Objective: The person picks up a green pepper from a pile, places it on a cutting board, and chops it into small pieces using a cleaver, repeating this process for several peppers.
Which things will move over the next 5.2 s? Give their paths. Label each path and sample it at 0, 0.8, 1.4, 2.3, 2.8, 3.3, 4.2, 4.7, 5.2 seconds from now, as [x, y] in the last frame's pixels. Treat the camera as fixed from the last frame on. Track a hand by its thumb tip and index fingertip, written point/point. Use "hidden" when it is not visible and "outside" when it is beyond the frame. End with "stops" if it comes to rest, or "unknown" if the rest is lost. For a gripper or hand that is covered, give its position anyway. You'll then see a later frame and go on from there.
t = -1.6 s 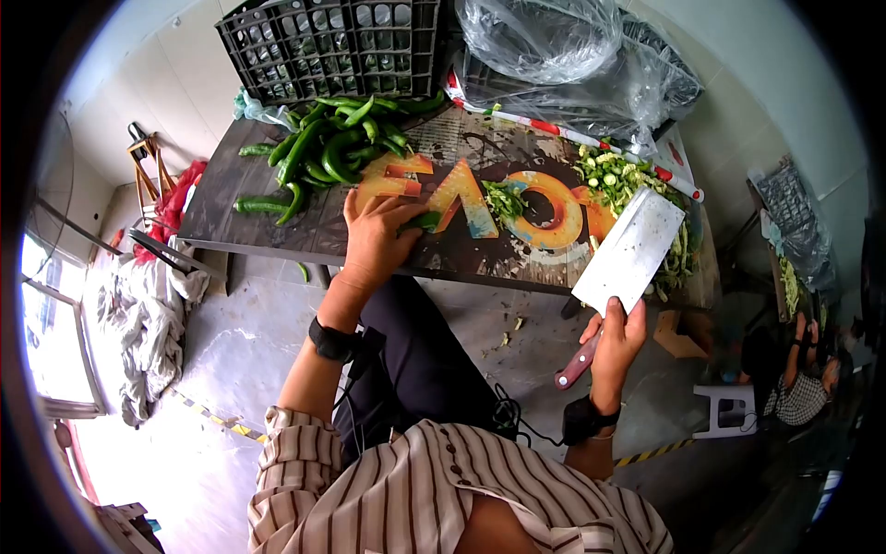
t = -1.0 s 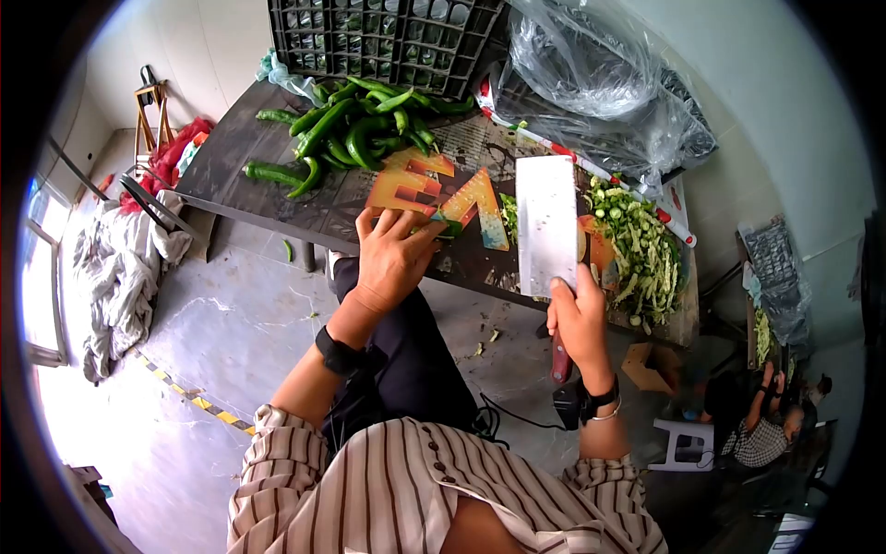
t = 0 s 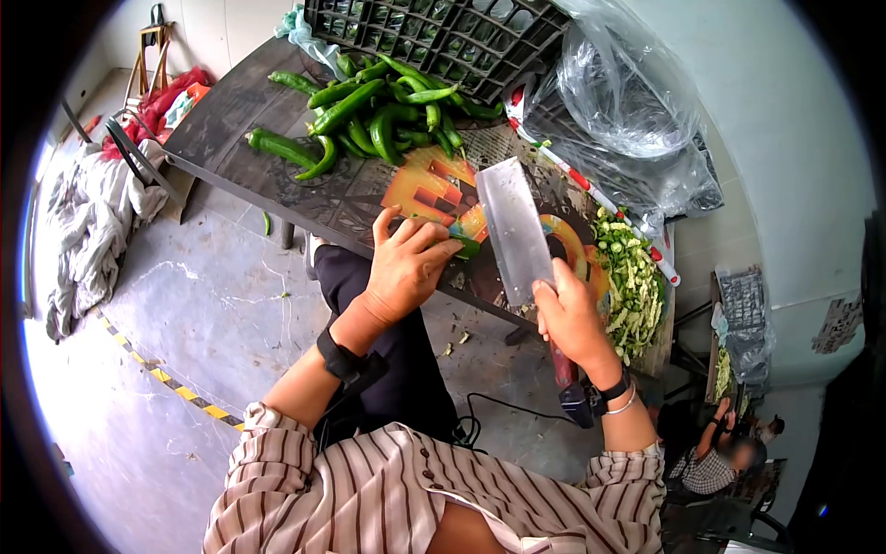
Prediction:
cleaver with reddish wooden handle: [516, 238] [498, 250] [490, 240] [471, 229] [461, 225] [439, 194] [451, 214] [458, 206] [462, 216]
right hand: [531, 284]/[540, 289] [514, 293]/[521, 288] [515, 280]/[527, 278] [507, 270]/[514, 264] [497, 264]/[505, 259] [471, 232]/[483, 230] [489, 252]/[498, 250] [492, 241]/[505, 241] [499, 254]/[511, 253]

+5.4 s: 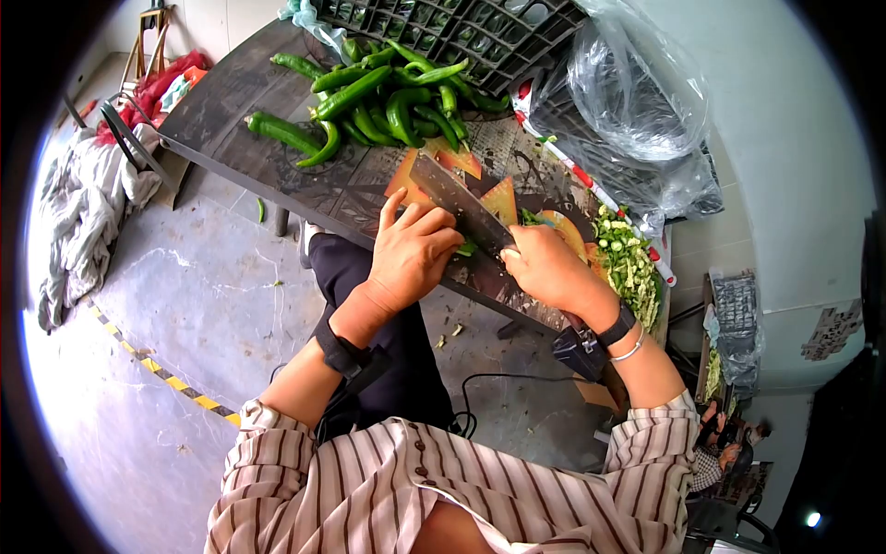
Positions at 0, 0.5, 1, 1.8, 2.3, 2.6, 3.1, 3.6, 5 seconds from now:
cleaver with reddish wooden handle: [465, 209] [462, 197] [475, 190] [454, 172] [457, 194] [445, 168] [456, 201] stops
left hand: [452, 244]/[457, 239] [451, 242]/[455, 235] [452, 244]/[457, 238] [449, 244]/[457, 237] [452, 244]/[458, 236] [453, 243]/[456, 238] [451, 245]/[457, 237] [451, 244]/[455, 238] [434, 229]/[433, 223]
right hand: [503, 249]/[514, 248] [499, 237]/[513, 239] [507, 236]/[521, 239] [476, 212]/[490, 211] [493, 236]/[500, 236] [469, 207]/[483, 207] [492, 242]/[499, 243] [483, 232]/[496, 234] [484, 237]/[497, 245]

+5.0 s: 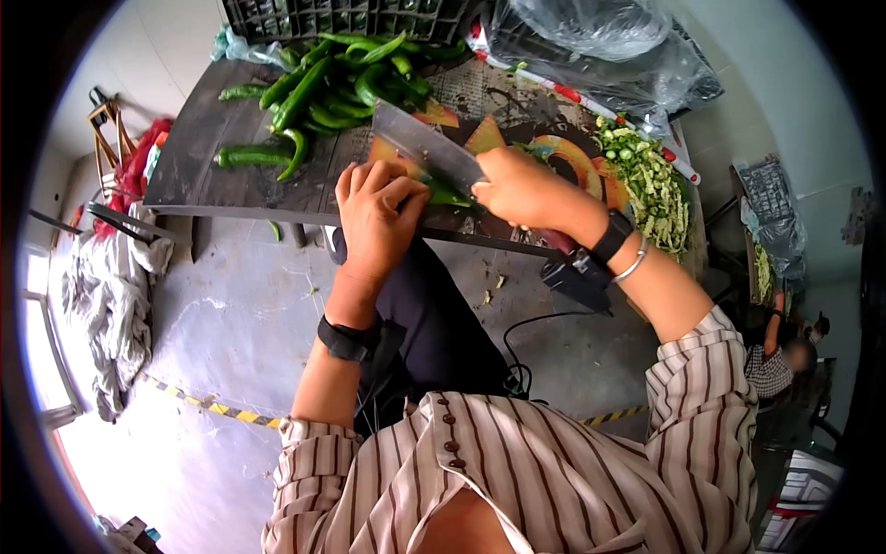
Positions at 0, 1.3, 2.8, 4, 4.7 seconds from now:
cleaver with reddish wooden handle: [433, 154] [430, 158] [433, 135] [423, 158] [504, 129]
right hand: [472, 183]/[490, 186] [470, 187]/[485, 187] [465, 171]/[475, 176] [465, 190]/[476, 196] [533, 170]/[530, 174]

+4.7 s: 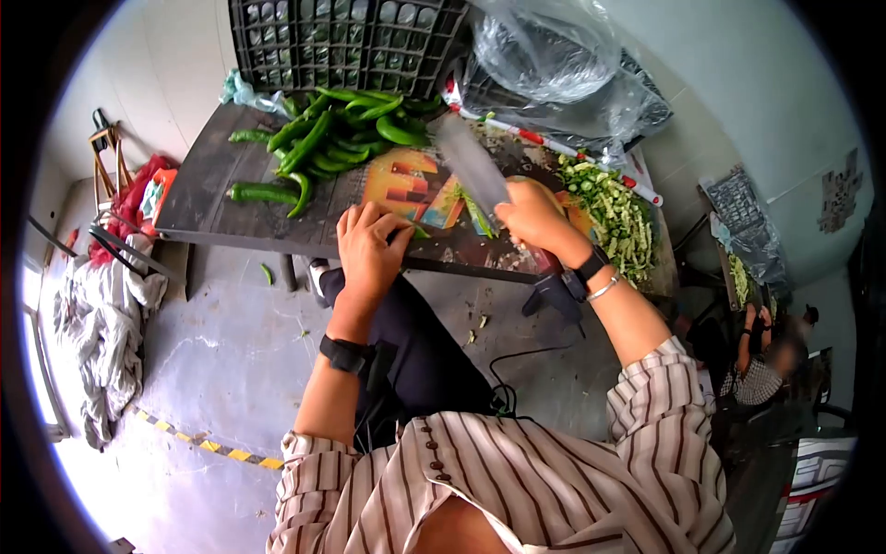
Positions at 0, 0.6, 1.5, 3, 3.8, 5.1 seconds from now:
cleaver with reddish wooden handle: [475, 170] [504, 232] [468, 212] [474, 198] [473, 204] [419, 206]
green pepper piece: [415, 230] [412, 228] [416, 241] [422, 225] [437, 246] [437, 248]
left hand: [408, 226]/[403, 224] [409, 231]/[407, 210] [407, 249]/[408, 231] [415, 236]/[417, 220] [419, 250]/[426, 233] [427, 252]/[425, 244]
right hand: [500, 203]/[498, 207] [522, 259]/[517, 261] [490, 245]/[494, 251] [497, 235]/[507, 246] [498, 241]/[507, 249] [457, 232]/[467, 231]

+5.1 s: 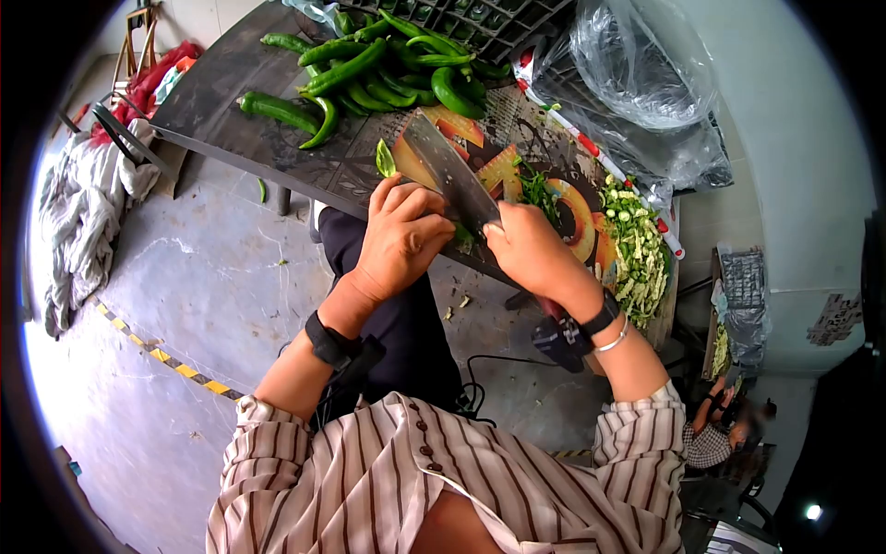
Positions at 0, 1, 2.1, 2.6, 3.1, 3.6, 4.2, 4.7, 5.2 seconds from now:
cleaver with reddish wooden handle: [455, 181] [454, 184] [447, 175] [437, 159] [465, 189] [454, 191] [458, 171] [436, 160] [450, 184]
left hand: [446, 236]/[448, 226] [445, 233]/[446, 226] [445, 231]/[446, 226] [445, 230]/[446, 225] [445, 230]/[445, 222] [435, 232]/[435, 222] stops
right hand: [488, 225]/[499, 227] [482, 230]/[496, 231] [475, 227]/[490, 230] [461, 196]/[476, 202] [485, 229]/[496, 240] [481, 230]/[490, 240] [485, 217]/[492, 226] [461, 211]/[476, 216] [476, 229]/[493, 236]

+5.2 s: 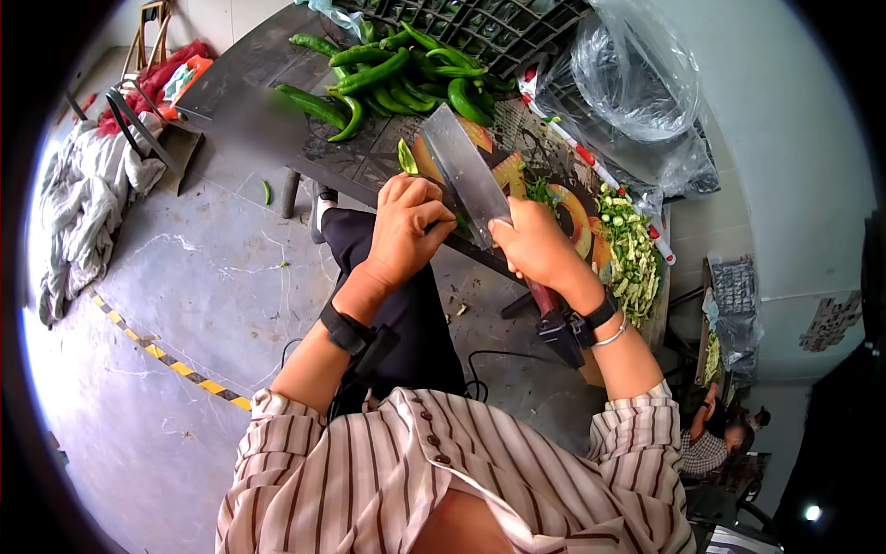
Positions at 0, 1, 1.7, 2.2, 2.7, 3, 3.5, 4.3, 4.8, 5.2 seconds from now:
cleaver with reddish wooden handle: [467, 180] [456, 181] [461, 179] [446, 160] [527, 204] [477, 251] [552, 225] [529, 206] [529, 210] [507, 200]
small green pepper piece with pale inside: [407, 158] [407, 158] [407, 158] [407, 158] [408, 158] [408, 157] [419, 166] [469, 214] [471, 223] [479, 227]
left hand: [450, 223]/[446, 218] [448, 224]/[445, 218] [450, 224]/[446, 217] [449, 222]/[446, 216] [443, 182]/[454, 164] [401, 158]/[403, 148] [424, 169]/[420, 155] [458, 224]/[467, 207] [464, 226]/[477, 214] [473, 232]/[481, 222]
right hand: [490, 221]/[503, 229] [481, 222]/[494, 226] [485, 220]/[496, 229] [470, 204]/[479, 214] [532, 243]/[527, 250] [501, 288]/[499, 294] [554, 259]/[547, 260] [537, 249]/[539, 258] [536, 251]/[536, 261] [526, 246]/[535, 252]

